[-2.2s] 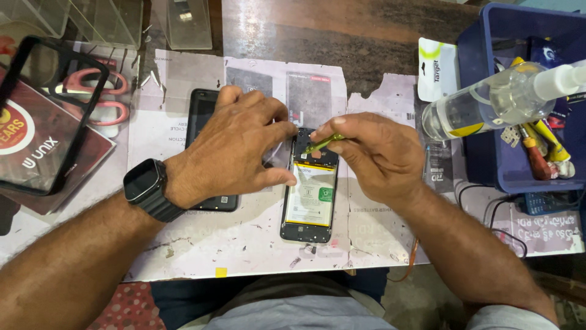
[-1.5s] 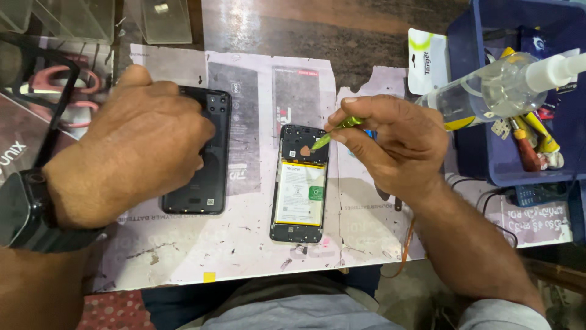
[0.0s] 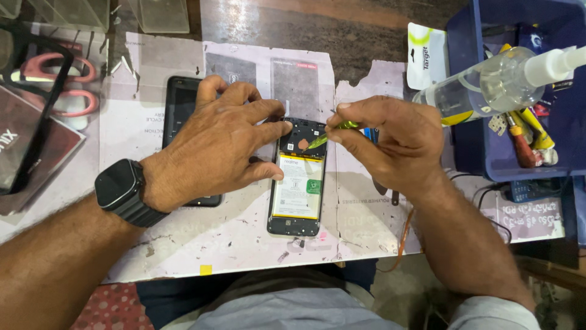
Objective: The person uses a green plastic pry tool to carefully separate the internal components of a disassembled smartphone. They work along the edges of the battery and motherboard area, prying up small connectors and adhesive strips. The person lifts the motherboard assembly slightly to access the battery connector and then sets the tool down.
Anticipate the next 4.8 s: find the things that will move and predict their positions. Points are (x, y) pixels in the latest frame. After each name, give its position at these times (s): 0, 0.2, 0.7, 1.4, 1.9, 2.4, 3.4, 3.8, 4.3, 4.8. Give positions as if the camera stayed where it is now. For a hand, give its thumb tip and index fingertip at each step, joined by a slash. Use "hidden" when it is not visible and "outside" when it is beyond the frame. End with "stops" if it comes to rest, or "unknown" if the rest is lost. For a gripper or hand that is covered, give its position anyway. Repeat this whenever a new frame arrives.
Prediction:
left hand: (277, 181)/(287, 129) (275, 191)/(283, 127) (277, 203)/(280, 120) (275, 206)/(279, 121) (276, 206)/(279, 123) (277, 206)/(281, 121) (281, 199)/(282, 122) stops
right hand: (334, 132)/(344, 111) (326, 140)/(331, 118) (330, 140)/(357, 114) (324, 143)/(339, 124) (327, 138)/(332, 121) (331, 139)/(334, 120) (336, 134)/(338, 113) (336, 140)/(338, 117) (337, 137)/(335, 120) (338, 135)/(336, 113)

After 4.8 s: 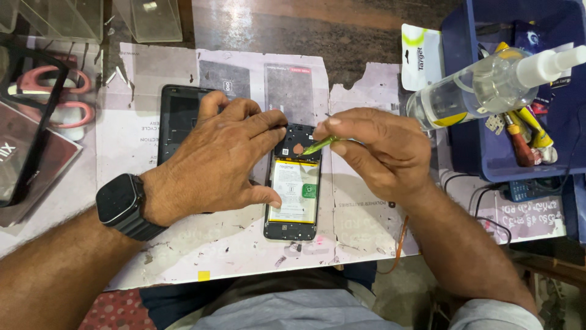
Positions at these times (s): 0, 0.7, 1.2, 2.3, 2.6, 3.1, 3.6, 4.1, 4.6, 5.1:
green precision screwdriver: (324, 143) (325, 148) (323, 151) (323, 152) (332, 150) (346, 145) (341, 144) (343, 142) (343, 143) (342, 155)
left hand: (277, 210)/(279, 132) (275, 210)/(278, 132) (276, 209)/(279, 133) (285, 191)/(286, 153) (270, 155)/(260, 152) (280, 182)/(285, 127) (273, 193)/(281, 141) stops
right hand: (332, 147)/(330, 126) (326, 157)/(331, 136) (325, 159)/(329, 138) (335, 151)/(341, 136) (350, 149)/(361, 126) (346, 142)/(359, 120) (344, 140)/(358, 119) (346, 138)/(365, 118) (345, 141)/(363, 122) (346, 166)/(345, 151)

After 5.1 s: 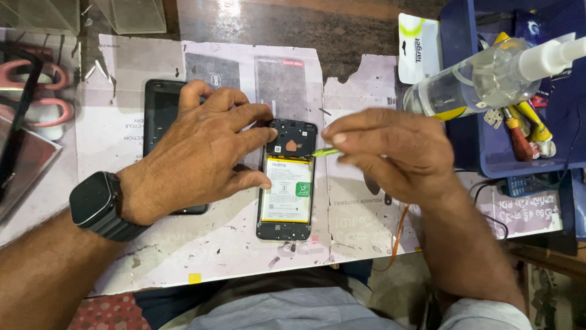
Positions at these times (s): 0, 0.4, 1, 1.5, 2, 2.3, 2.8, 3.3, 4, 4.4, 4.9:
left hand: (265, 190)/(272, 139) (266, 187)/(275, 133) (271, 187)/(280, 129) (272, 186)/(282, 127) (271, 185)/(280, 128) (271, 184)/(280, 126) (263, 182)/(270, 130) (259, 187)/(267, 134) (263, 187)/(270, 135) (264, 184)/(264, 129) (262, 185)/(258, 125)
right hand: (337, 162)/(335, 146) (343, 150)/(336, 143) (343, 153)/(342, 133) (345, 149)/(344, 129) (341, 154)/(338, 131) (344, 154)/(341, 132) (340, 150)/(337, 131) (343, 150)/(337, 137) (343, 156)/(340, 140) (342, 158)/(342, 137) (341, 154)/(338, 140)

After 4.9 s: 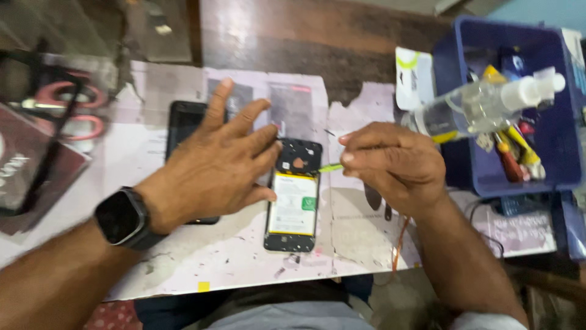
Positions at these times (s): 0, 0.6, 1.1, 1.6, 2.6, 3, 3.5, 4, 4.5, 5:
green precision screwdriver: (337, 167) (338, 162) (337, 160) (330, 160) (366, 133) (369, 140) (367, 132) (360, 137) (346, 139) (342, 135)
left hand: (274, 200)/(271, 144) (274, 201)/(272, 147) (272, 202)/(273, 148) (281, 196)/(282, 167) (203, 161)/(201, 155) (265, 186)/(274, 147) (271, 196)/(279, 153) (269, 199)/(275, 158) stops
right hand: (349, 173)/(347, 160) (346, 176)/(347, 154) (347, 159)/(345, 148) (349, 161)/(358, 140) (387, 134)/(402, 110) (386, 136)/(404, 107) (386, 128)/(402, 108) (380, 138)/(396, 115) (358, 139)/(376, 120) (353, 135)/(371, 116)

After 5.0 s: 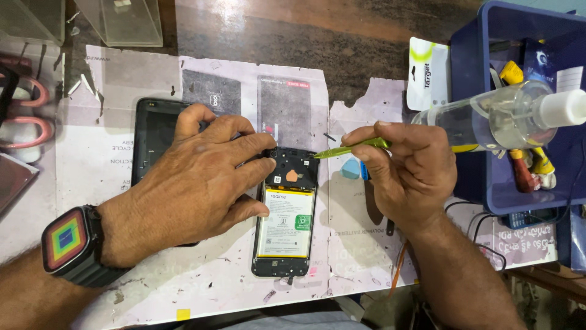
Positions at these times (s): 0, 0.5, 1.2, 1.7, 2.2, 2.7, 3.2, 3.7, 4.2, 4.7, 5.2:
green precision screwdriver: (349, 148) (347, 150) (329, 159) (331, 155) (333, 152) (332, 156) (333, 152) (326, 159) (339, 155) stops
right hand: (362, 149)/(385, 129) (355, 149)/(379, 132) (338, 165)/(336, 150) (340, 159)/(344, 141) (346, 159)/(349, 137) (337, 159)/(341, 141) (345, 156)/(346, 137) (330, 164)/(327, 151) (339, 161)/(342, 142) (341, 161)/(342, 148) (343, 158)/(345, 137)

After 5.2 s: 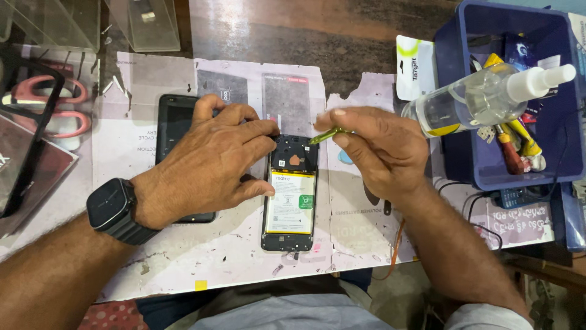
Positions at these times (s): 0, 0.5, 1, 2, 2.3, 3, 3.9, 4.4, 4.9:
green precision screwdriver: (330, 134) (328, 134) (331, 131) (334, 134) (338, 134) (321, 134) (304, 141) (308, 138) (314, 137)
right hand: (338, 139)/(337, 117) (332, 145)/(336, 124) (342, 133)/(343, 110) (336, 138)/(343, 112) (341, 137)/(350, 110) (326, 137)/(334, 113) (308, 143)/(308, 125) (308, 145)/(308, 124) (315, 139)/(320, 121)

